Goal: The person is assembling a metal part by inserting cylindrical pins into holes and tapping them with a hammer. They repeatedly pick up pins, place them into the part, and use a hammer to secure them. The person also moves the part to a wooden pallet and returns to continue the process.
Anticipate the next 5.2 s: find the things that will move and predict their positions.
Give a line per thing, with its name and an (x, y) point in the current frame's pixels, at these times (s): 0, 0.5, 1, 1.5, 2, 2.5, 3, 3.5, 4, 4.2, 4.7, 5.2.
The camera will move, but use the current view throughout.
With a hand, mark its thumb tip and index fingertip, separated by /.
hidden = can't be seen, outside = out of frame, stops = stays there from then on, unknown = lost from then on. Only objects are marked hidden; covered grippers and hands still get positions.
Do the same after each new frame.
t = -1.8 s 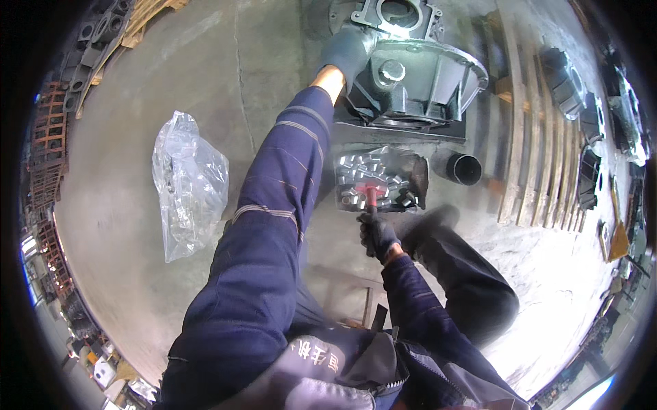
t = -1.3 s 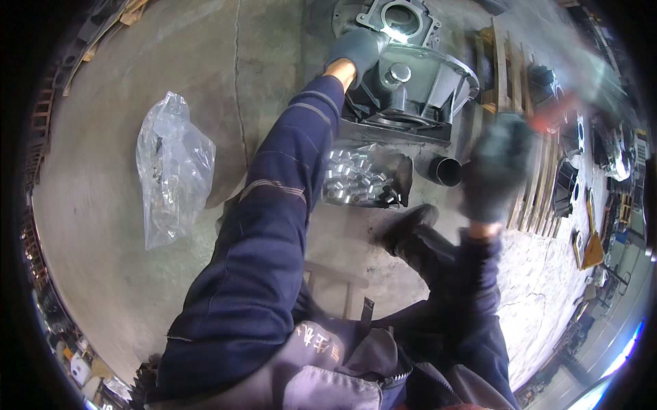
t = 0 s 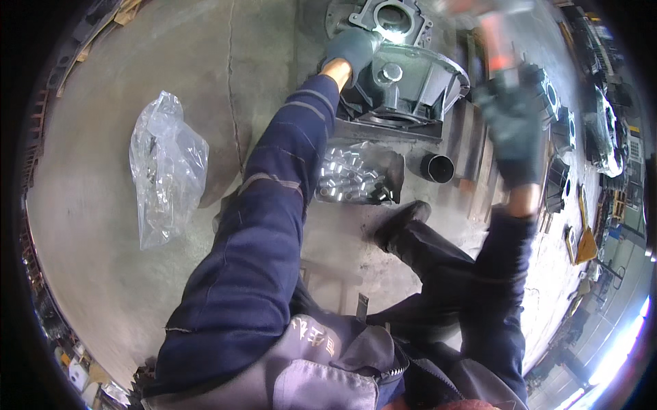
red-handled hammer: (497, 49) (491, 49) (477, 53) (453, 69) (438, 79) (424, 86) (415, 93) (424, 103) (419, 98) (461, 61) (432, 89) (416, 109)
left hand: (374, 31)/(364, 37) (373, 33)/(362, 36) (376, 34)/(361, 38) (375, 34)/(362, 38) (376, 36)/(366, 39) (381, 37)/(364, 36) (378, 34)/(363, 37) (379, 38)/(367, 40) (383, 41)/(371, 42) (379, 38)/(368, 39) stops
right hand: (488, 103)/(490, 89) (486, 102)/(492, 102) (483, 112)/(485, 103) (466, 120)/(474, 115) (461, 124)/(472, 116) (446, 126)/(456, 116) (436, 132)/(445, 124) (436, 134)/(444, 124) (476, 128)/(480, 113) (472, 117)/(483, 110) (447, 134)/(454, 127) (427, 149)/(432, 145)

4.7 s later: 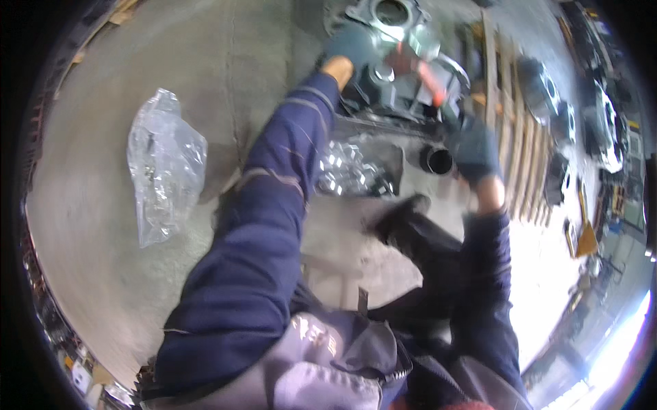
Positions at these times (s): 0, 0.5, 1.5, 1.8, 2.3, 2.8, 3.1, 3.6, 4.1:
red-handled hammer: (430, 80) (414, 100) (415, 130) (370, 172) (352, 188) stops
round-headed steel driver pin: (383, 73) (383, 73) (383, 73) (383, 73) (383, 73) (382, 74) (409, 81) (393, 154) hidden
left hand: (379, 30)/(367, 35) (374, 31)/(358, 34) (372, 32)/(358, 35) (370, 13)/(355, 15) (332, 52)/(332, 43) (337, 59)/(333, 49) (332, 50)/(328, 47) (335, 35)/(321, 48) (360, 27)/(343, 36)
right hand: (445, 125)/(453, 118) (425, 140)/(431, 137) (401, 173)/(405, 168) (354, 199)/(360, 206) (374, 167)/(381, 164) (375, 79)/(384, 66) (396, 81)/(408, 72) (378, 151)/(385, 146) (391, 122)/(380, 110)

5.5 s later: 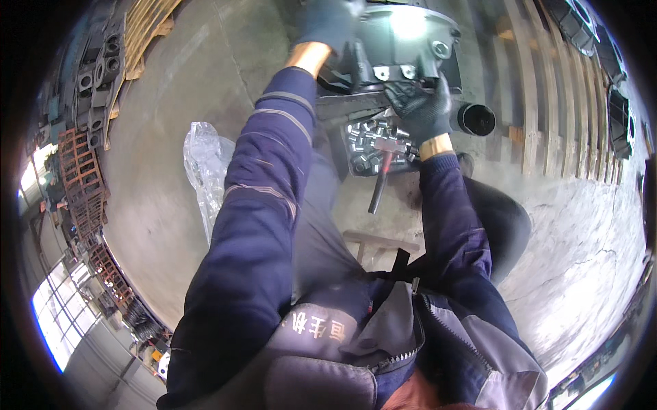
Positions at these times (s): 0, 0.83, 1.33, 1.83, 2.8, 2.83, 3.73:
gray cast metal housing: (390, 39) (376, 61) (373, 36) (356, 47) stops
brass-lined cylindrical bushing: hidden hidden hidden (465, 89) (452, 92) (451, 92) (467, 92)
left hand: outside/(338, 11) outside/(303, 10) outside/(316, 19) (438, 76)/(443, 72) (441, 86)/(448, 74) (443, 86)/(447, 71) (446, 88)/(455, 70)
right hand: (440, 72)/(407, 68) (412, 151)/(416, 146) (413, 141)/(422, 140) (457, 110)/(467, 80) (449, 110)/(459, 77) (450, 109)/(459, 77) (463, 114)/(471, 86)

